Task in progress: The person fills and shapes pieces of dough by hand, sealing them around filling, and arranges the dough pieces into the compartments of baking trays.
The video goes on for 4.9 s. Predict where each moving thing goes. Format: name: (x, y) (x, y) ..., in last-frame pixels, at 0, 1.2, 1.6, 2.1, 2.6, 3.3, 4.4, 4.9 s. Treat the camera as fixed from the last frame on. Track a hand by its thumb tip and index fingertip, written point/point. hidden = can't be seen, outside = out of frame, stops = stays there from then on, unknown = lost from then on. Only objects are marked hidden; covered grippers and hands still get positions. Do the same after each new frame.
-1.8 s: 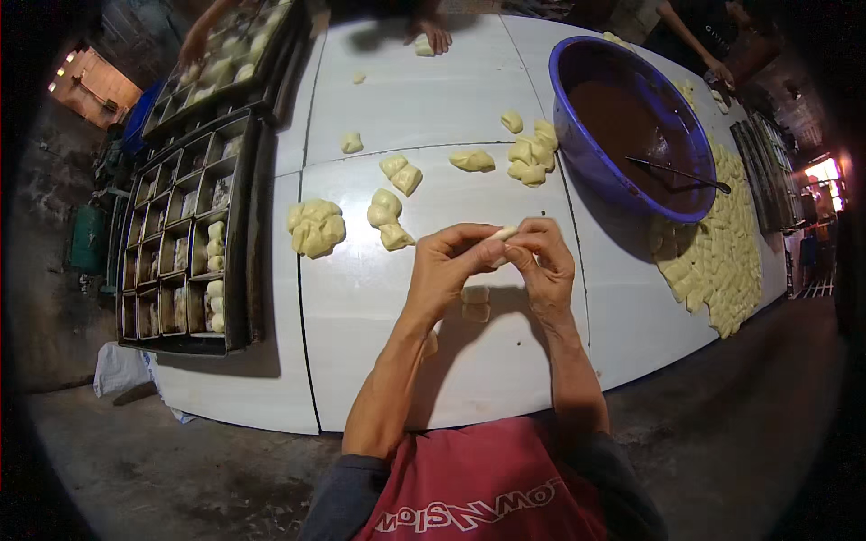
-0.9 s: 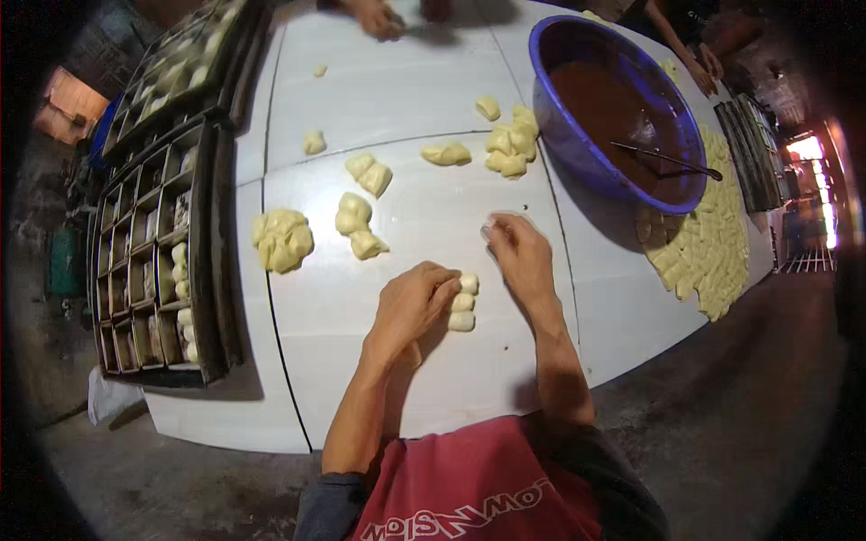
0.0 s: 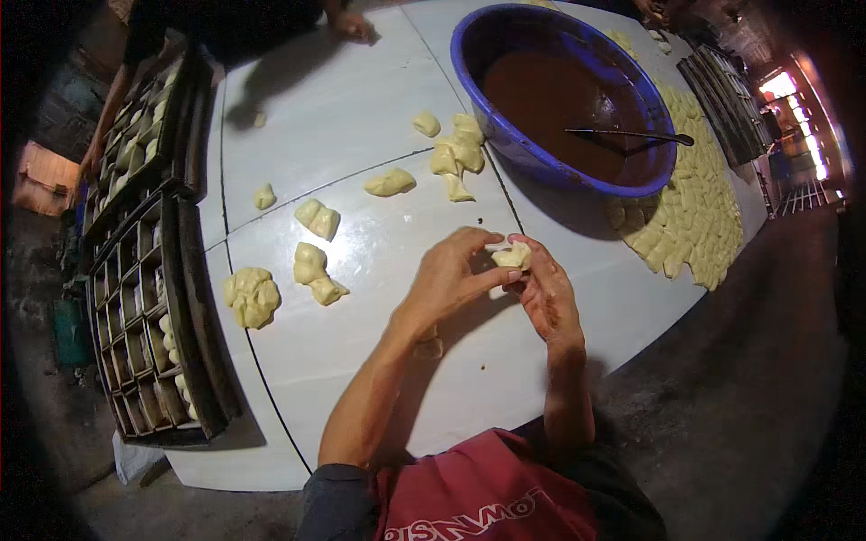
dough piece: (511, 256) (543, 155) (554, 191) (458, 249) (465, 273) (466, 323) stops
dough piece: (327, 291) (327, 291) (327, 291) (327, 291) (327, 291) (327, 291) (434, 298) (489, 289)
left hand: (503, 261)/(491, 238) (509, 256)/(501, 239) (526, 227)/(538, 215) (453, 264)/(455, 247) (461, 271)/(461, 257) (445, 308)/(457, 311) (310, 265)/(307, 251) (473, 276)/(464, 251)
right hand: (528, 250)/(511, 242) (547, 163)/(547, 162) (562, 164)/(556, 160) (464, 282)/(464, 252) (468, 299)/(461, 276) (469, 329)/(469, 312) (439, 298)/(433, 272) (477, 296)/(484, 280)

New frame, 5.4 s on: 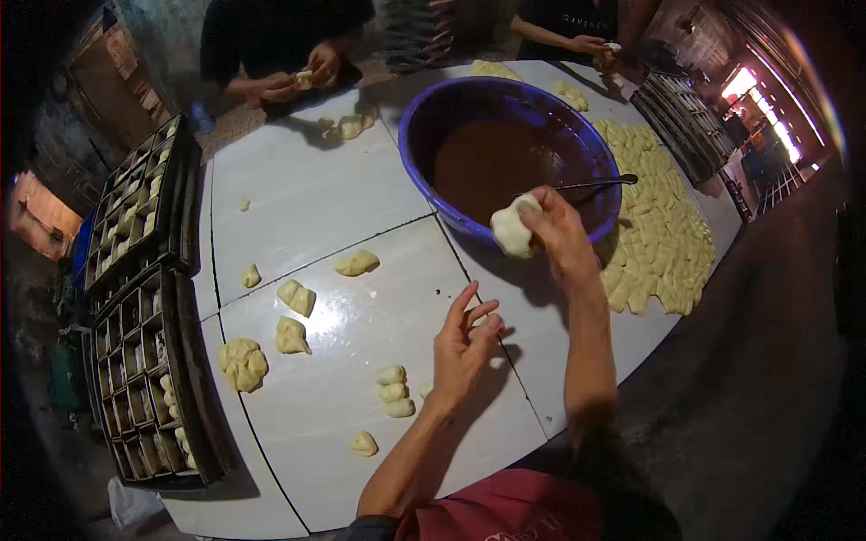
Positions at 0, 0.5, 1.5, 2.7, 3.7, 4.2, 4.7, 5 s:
dough piece: (514, 226) (514, 215) (414, 320) (425, 358) (421, 373) stops
dough piece: (291, 327) (291, 327) (291, 327) (291, 327) (307, 349) (402, 321) (437, 337) (469, 335)
dough piece: (292, 344) (292, 344) (292, 344) (292, 344) (295, 364) (320, 365) (310, 372) (310, 372)
left hand: (490, 316)/(470, 287) (476, 309)/(475, 297) (407, 310)/(410, 300) (418, 350)/(420, 339) (309, 365)/(300, 342) (322, 372)/(304, 349) (430, 350)/(427, 337) (495, 340)/(466, 288)
right hand: (514, 212)/(513, 216) (506, 205)/(506, 211) (420, 317)/(419, 313) (424, 343)/(428, 333) (301, 357)/(303, 352) (407, 308)/(400, 304) (438, 337)/(443, 324) (474, 326)/(473, 312)

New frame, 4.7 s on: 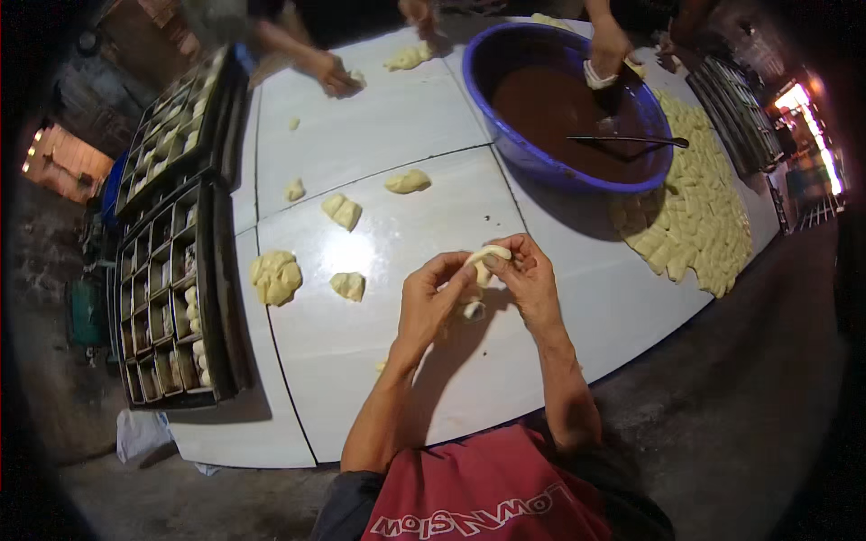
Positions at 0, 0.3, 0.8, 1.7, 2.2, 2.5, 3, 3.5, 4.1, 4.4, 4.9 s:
filled dough bun: (427, 295) (427, 295) (427, 295) hidden hidden hidden hidden (432, 301) (281, 342) (217, 357) (142, 372)
pair of filled dough buns: (432, 323) (432, 323) hidden hidden hidden hidden hidden (429, 325) (281, 364) (219, 377) (146, 388)
dough piece: (472, 310) (472, 310) (472, 310) (472, 310) (472, 310) (472, 310) (472, 310) (472, 310) (468, 315) (470, 311) (184, 332)
dough piece: (465, 295) (465, 295) (465, 295) (465, 295) (465, 295) (465, 295) (465, 295) (465, 295) (460, 309) (461, 304) (174, 322)
dough piece: (487, 258) (526, 252) (575, 149) (497, 230) (470, 256) (468, 243) (467, 259) (466, 291) (456, 299) (460, 293) (169, 310)
left hand: (477, 272)/(474, 261) (549, 262)/(524, 209) (509, 240)/(490, 210) (477, 233)/(481, 229) (471, 229)/(473, 229) (468, 249)/(470, 238) (464, 253)/(469, 252) (434, 284)/(432, 287) (449, 314)/(447, 296) (448, 324)/(445, 310) (179, 388)/(165, 351)
right hand: (488, 259)/(493, 248) (529, 247)/(528, 234) (569, 137)/(568, 136) (507, 242)/(507, 218) (483, 253)/(472, 244) (481, 257)/(475, 247) (465, 264)/(473, 248) (479, 284)/(475, 282) (472, 320)/(467, 289) (471, 310)/(466, 285) (189, 327)/(186, 295)

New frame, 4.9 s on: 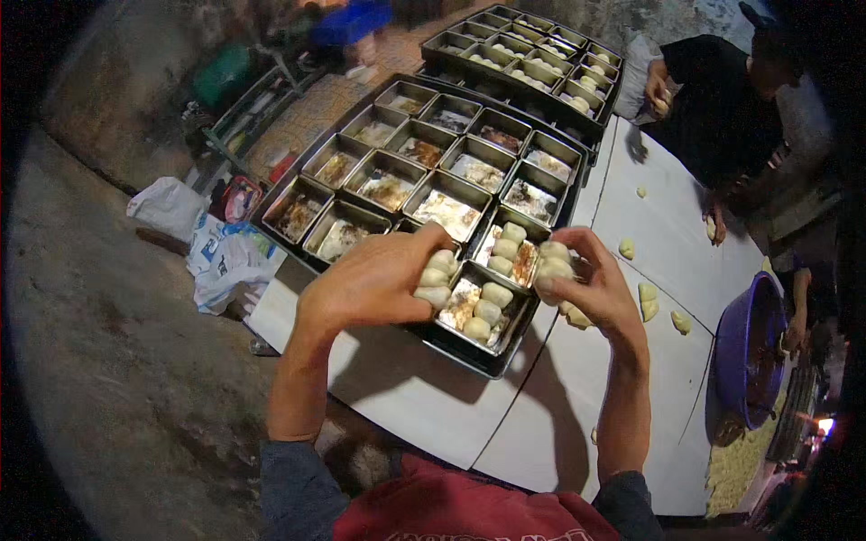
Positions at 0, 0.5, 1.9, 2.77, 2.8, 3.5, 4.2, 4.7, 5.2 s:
pair of filled dough buns: (433, 287) (407, 285) hidden hidden hidden (427, 280) stops
dough piece: (549, 288) hidden hidden hidden hidden (469, 229) stops
dough piece: (553, 270) hidden hidden hidden hidden (479, 218) stops
dough piece: (555, 252) hidden hidden hidden hidden (487, 207) stops
large clump of dough pieces: hidden hidden (701, 448) (703, 440) (701, 436) (714, 245) (665, 270) stops
dough piece: hidden hidden hidden (695, 467) (697, 461) (677, 377) (684, 469) (694, 460) (665, 369)
strip of dough pieces: hidden hidden hidden (696, 452) (696, 452) (696, 452) (696, 452) (687, 449) (653, 342)
left hand: (428, 307)/(445, 252) (398, 292)/(424, 246) (714, 427)/(702, 415) (702, 442)/(704, 431) (698, 439)/(702, 426) (710, 252)/(707, 228) (676, 408)/(684, 382) (686, 453)/(692, 442) (641, 337)/(648, 324)
right hand: (543, 282)/(550, 247) (426, 225)/(426, 211) (710, 462)/(707, 482) (700, 462)/(700, 459) (701, 458)/(702, 455) (675, 375)/(676, 378) (688, 460)/(693, 462) (693, 451)/(693, 450) (666, 369)/(665, 359)

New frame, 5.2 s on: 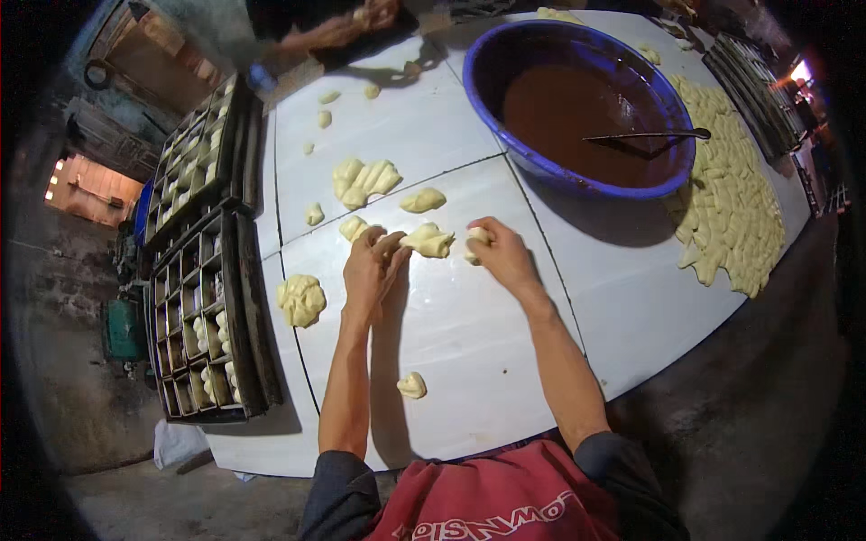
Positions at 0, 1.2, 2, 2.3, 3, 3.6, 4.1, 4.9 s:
dough piece: (476, 243) (552, 292) (597, 184) (586, 174) (564, 236) (471, 288) (465, 315) (468, 323)
strip of dough pieces: (428, 241) (410, 240) stops
left hand: (401, 255)/(397, 237) (547, 295)/(545, 284) (575, 268)/(551, 232) (526, 269)/(521, 255) (550, 254)/(563, 240) (473, 292)/(475, 279) (466, 319)/(469, 305) (461, 334)/(465, 312)
right hand: (472, 246)/(470, 233) (556, 286)/(558, 282) (605, 166)/(601, 166) (580, 179)/(580, 172) (571, 207)/(569, 206) (483, 300)/(485, 293) (475, 324)/(476, 307) (482, 328)/(480, 321)

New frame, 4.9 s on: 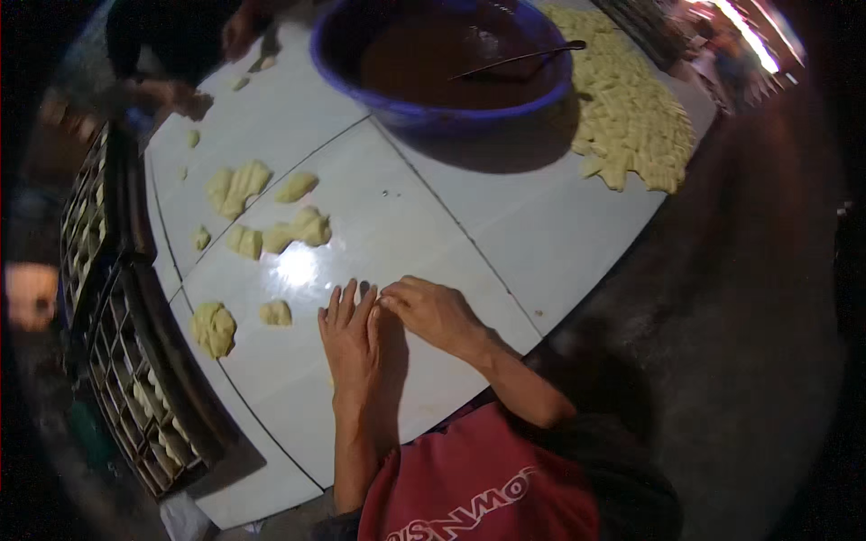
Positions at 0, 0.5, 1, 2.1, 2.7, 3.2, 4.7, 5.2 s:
small clump of dough pieces: (612, 173) (616, 170) (603, 201) (263, 284) (269, 285) (275, 292) (274, 299) (274, 299)
dough piece: hidden hidden hidden hidden (287, 263) (372, 248) (442, 228) (445, 236)
left hand: (378, 311)/(376, 288) (370, 317)/(339, 280) (429, 282)/(415, 253) (262, 281)/(245, 261) (284, 288)/(269, 266) (275, 285)/(261, 268) (427, 257)/(400, 214) (431, 238)/(401, 200)
right hand: (397, 299)/(393, 292) (604, 176)/(626, 183) (593, 207)/(591, 190) (302, 290)/(316, 259) (284, 269)/(294, 253) (380, 232)/(376, 224) (449, 223)/(444, 202) (436, 246)/(441, 232)

